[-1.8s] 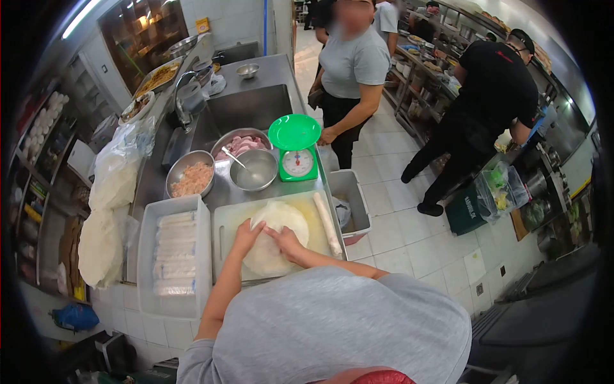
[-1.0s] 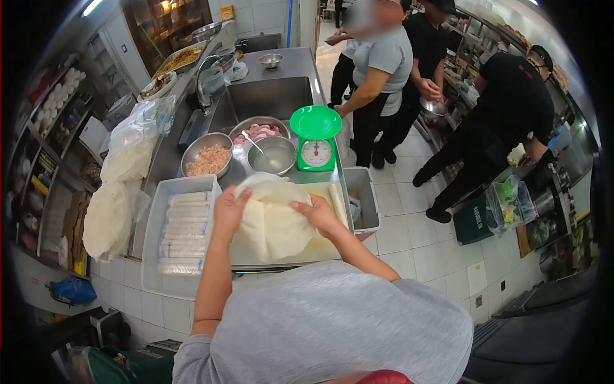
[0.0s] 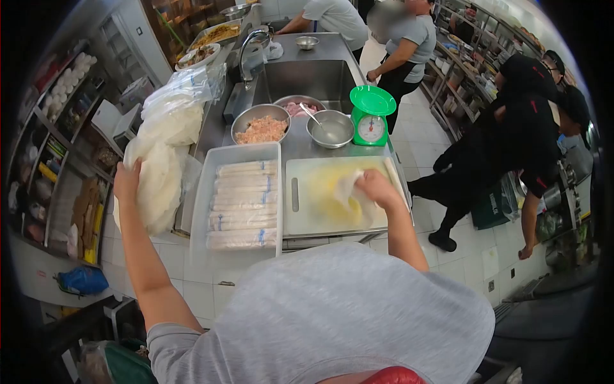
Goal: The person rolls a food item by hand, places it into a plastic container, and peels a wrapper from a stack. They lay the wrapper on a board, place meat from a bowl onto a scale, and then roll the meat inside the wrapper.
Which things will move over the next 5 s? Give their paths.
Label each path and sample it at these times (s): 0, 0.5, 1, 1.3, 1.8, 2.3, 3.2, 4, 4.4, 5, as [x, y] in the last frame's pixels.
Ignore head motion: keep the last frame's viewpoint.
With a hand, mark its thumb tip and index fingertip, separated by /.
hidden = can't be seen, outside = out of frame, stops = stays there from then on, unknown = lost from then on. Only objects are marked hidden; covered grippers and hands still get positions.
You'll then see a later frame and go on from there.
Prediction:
single round spring roll wrapper: [349, 190] [335, 189] [336, 190] [339, 188] [341, 188] [337, 194] [347, 197] [348, 197] [347, 166] [342, 194]
left hand: [140, 158]/[122, 164] [184, 150]/[140, 142] [346, 211]/[324, 194] [330, 195]/[311, 184] [320, 191]/[313, 192] [310, 202]/[295, 195] [323, 204]/[298, 193] [320, 190]/[317, 185] [317, 177]/[312, 161] [313, 209]/[308, 194]
right hand: [356, 180]/[356, 184] [364, 188]/[364, 190] [356, 182]/[360, 178] [367, 170]/[369, 175] [363, 174]/[368, 172] [365, 185]/[368, 180] [367, 173]/[371, 161] [377, 192]/[378, 181] [389, 165]/[390, 153] [381, 198]/[376, 189]

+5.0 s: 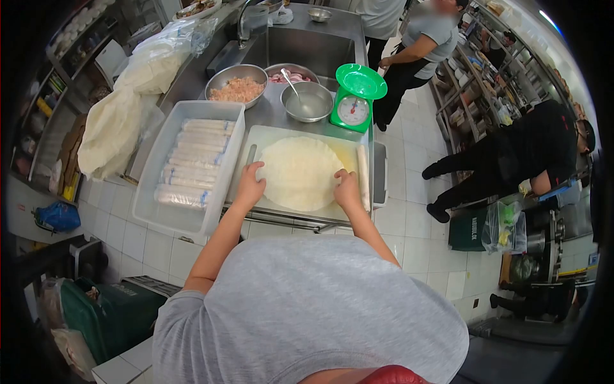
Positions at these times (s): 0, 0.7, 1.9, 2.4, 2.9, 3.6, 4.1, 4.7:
left hand: [262, 181]/[261, 164] [264, 184]/[259, 170] [262, 183]/[257, 174] [256, 182]/[253, 171] stops
right hand: [341, 187]/[338, 175] [311, 146]/[322, 134] [318, 170]/[340, 159] [280, 119]/[295, 113] [317, 185]/[339, 174] [291, 156]/[301, 137] [307, 136]/[321, 126] [221, 101]/[218, 87]

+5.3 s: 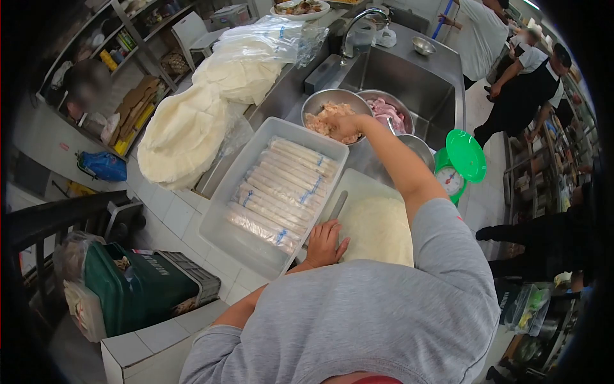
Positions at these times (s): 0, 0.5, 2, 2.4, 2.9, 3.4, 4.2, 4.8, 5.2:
portion of minced meat: [336, 127] [346, 133] [415, 97] [466, 154] stops
right hand: [332, 145]/[322, 122] [346, 151]/[335, 123] [412, 108]/[412, 103] [469, 129]/[474, 125] [335, 123]/[338, 116] [389, 169]/[390, 169] [477, 158]/[477, 156] [501, 135]/[497, 137] [429, 84]/[425, 85]

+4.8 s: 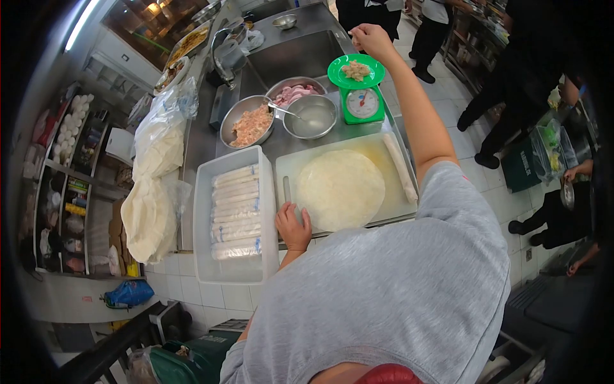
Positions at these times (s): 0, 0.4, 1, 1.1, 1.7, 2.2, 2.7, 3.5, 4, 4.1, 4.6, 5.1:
portion of minced meat: [356, 70] [356, 70] [349, 72] [348, 72] [327, 160] [331, 190] [328, 190] [320, 195] [317, 198] [320, 194] [317, 196] [314, 195]
left hand: [304, 211]/[295, 205] [303, 211]/[293, 205] [302, 211]/[293, 207] [302, 211]/[293, 206] [304, 211]/[293, 207] [340, 202]/[325, 176] [329, 194]/[325, 184] [316, 194]/[306, 181] [317, 185]/[315, 184] [317, 191]/[312, 188] [317, 206]/[308, 195] [312, 198]/[309, 191]
right hand: [351, 30]/[352, 35] [247, 58]/[249, 61] [347, 76]/[356, 69] [341, 72]/[353, 71] [325, 165]/[329, 156] [342, 192]/[334, 180] [336, 193]/[333, 185] [323, 196]/[315, 189] [324, 206]/[318, 199] [329, 203]/[322, 194] [325, 197]/[321, 188] [319, 193]/[319, 190]

